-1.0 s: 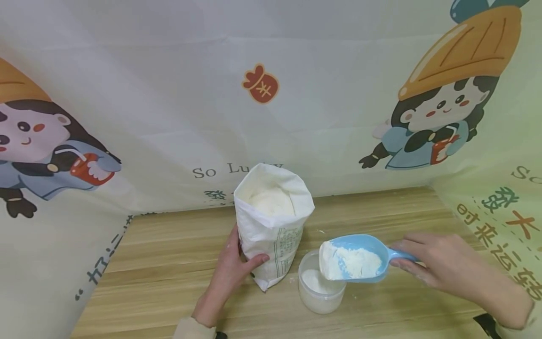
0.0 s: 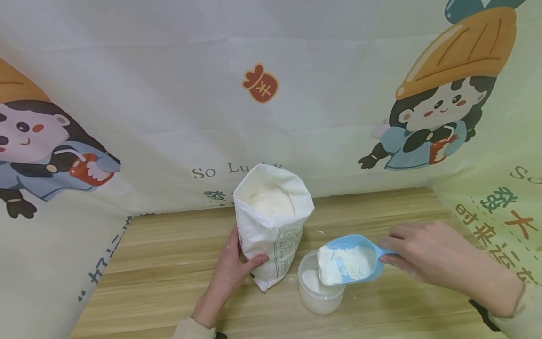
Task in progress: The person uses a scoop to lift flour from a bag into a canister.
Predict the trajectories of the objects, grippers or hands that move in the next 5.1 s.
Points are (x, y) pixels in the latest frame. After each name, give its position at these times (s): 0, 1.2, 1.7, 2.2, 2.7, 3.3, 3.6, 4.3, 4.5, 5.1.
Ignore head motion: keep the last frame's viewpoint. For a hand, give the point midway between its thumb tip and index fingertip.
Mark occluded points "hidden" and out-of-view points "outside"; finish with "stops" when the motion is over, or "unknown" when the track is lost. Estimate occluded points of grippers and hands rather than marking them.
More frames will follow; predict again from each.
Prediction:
light blue plastic scoop: (354, 260) (345, 259) (343, 259) (342, 256) (339, 254) (345, 259) (349, 255) (357, 233) (355, 220) (330, 195)
right hand: (370, 253) (357, 246) (353, 246) (358, 239) (357, 238) (357, 250) (363, 250) (373, 232) (373, 223) (352, 199)

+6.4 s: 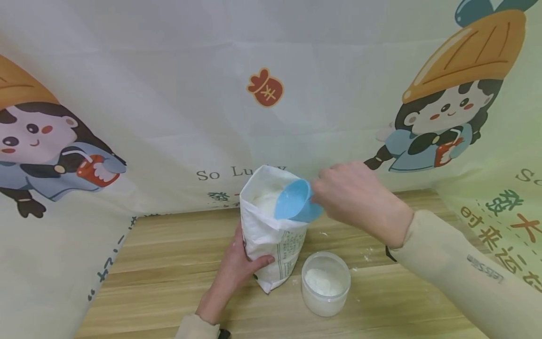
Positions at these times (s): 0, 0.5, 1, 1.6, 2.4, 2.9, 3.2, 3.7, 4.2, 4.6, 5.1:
light blue plastic scoop: (298, 202) (298, 205) (291, 204) (281, 204) (275, 204) (276, 204) (277, 205) (279, 204) (281, 203) (284, 201) (288, 199)
right hand: (314, 199) (312, 195) (304, 200) (299, 203) (288, 208) (289, 210) (290, 210) (296, 210) (296, 206) (301, 206) (306, 205)

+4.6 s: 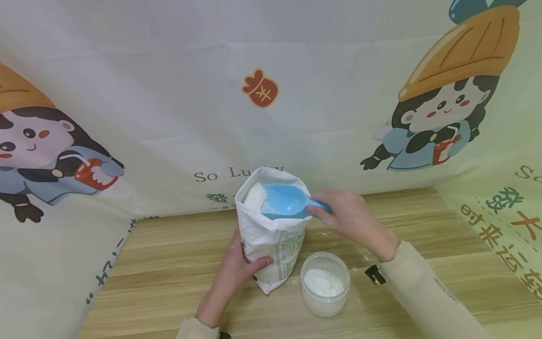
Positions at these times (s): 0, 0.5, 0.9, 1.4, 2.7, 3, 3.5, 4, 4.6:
light blue plastic scoop: (282, 202) (285, 200) (291, 198) (300, 196) (327, 203) (336, 208) (352, 223) (362, 238) (366, 252)
right hand: (299, 206) (304, 206) (309, 204) (318, 203) (346, 214) (354, 218) (369, 229) (377, 240) (383, 252)

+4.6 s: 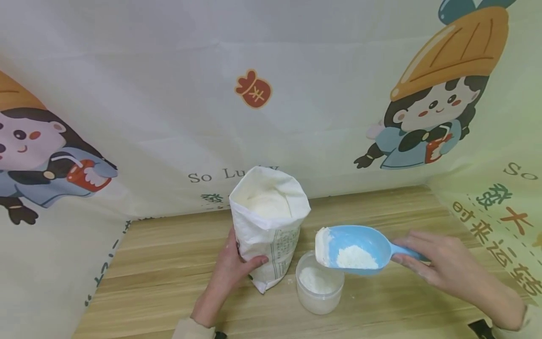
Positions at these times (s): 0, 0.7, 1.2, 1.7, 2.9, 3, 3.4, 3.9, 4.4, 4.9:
light blue plastic scoop: (360, 250) (356, 260) (352, 262) (348, 261) (341, 262) (340, 262) (336, 263) (332, 264) (334, 261) (347, 260)
right hand: (376, 249) (369, 251) (363, 253) (361, 253) (352, 249) (351, 248) (345, 248) (345, 242) (345, 243) (359, 248)

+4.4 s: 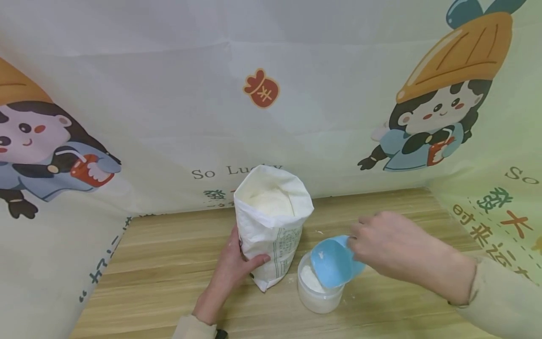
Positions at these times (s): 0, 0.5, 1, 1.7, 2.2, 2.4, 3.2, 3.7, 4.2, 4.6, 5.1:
light blue plastic scoop: (338, 261) (350, 260) (359, 255) (336, 200) (299, 185) (296, 184) (287, 202) (281, 206) (275, 207) stops
right hand: (349, 243) (363, 248) (373, 248) (357, 202) (323, 185) (315, 183) (299, 185) (290, 200) (284, 207) (285, 208) (289, 210)

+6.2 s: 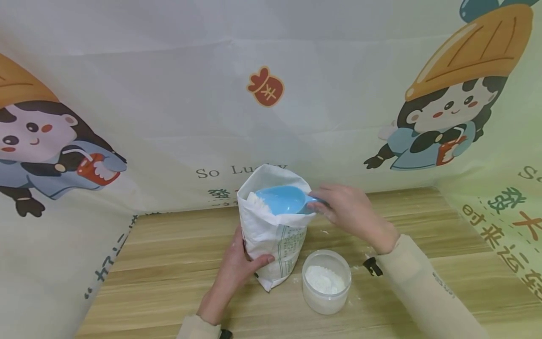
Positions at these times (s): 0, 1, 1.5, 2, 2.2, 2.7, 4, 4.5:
light blue plastic scoop: (283, 202) (287, 199) (290, 198) (301, 192) (307, 191) (324, 193) (369, 228) (374, 246)
right hand: (299, 202) (304, 204) (309, 202) (320, 199) (325, 198) (342, 201) (384, 231) (389, 247)

